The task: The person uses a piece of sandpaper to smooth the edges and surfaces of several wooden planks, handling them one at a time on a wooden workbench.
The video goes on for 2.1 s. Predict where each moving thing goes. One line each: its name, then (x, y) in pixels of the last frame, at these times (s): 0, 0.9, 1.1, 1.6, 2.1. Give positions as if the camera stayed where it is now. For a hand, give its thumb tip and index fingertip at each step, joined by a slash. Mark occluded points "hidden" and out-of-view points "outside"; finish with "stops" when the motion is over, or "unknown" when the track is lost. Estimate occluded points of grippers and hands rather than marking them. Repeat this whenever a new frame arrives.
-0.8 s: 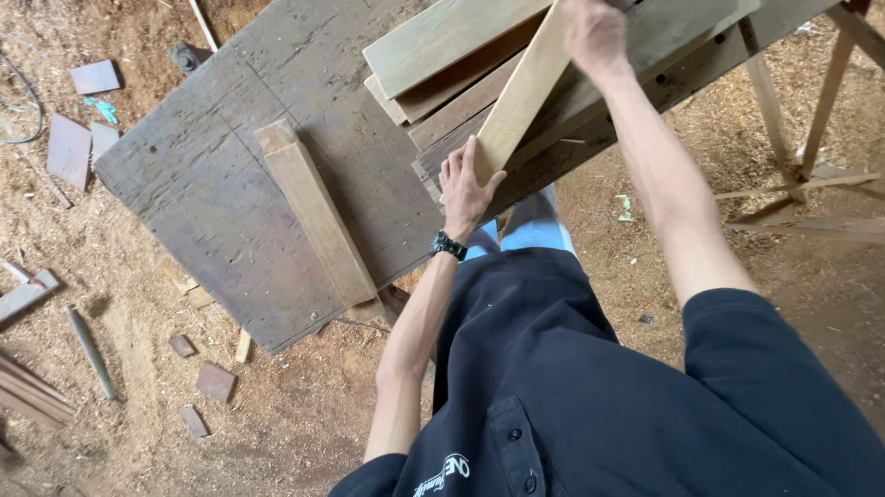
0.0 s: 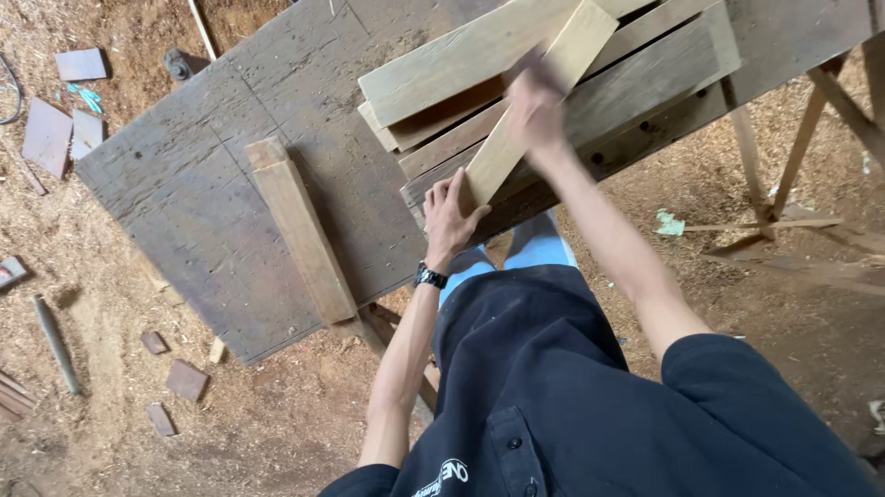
dark sandpaper piece: (528, 69) (581, 41) (603, 20) (626, 22) (633, 2)
right hand: (519, 87)/(521, 103) (570, 67)/(578, 89) (575, 49)/(572, 60) (592, 41)/(591, 40) (605, 24)/(614, 16)

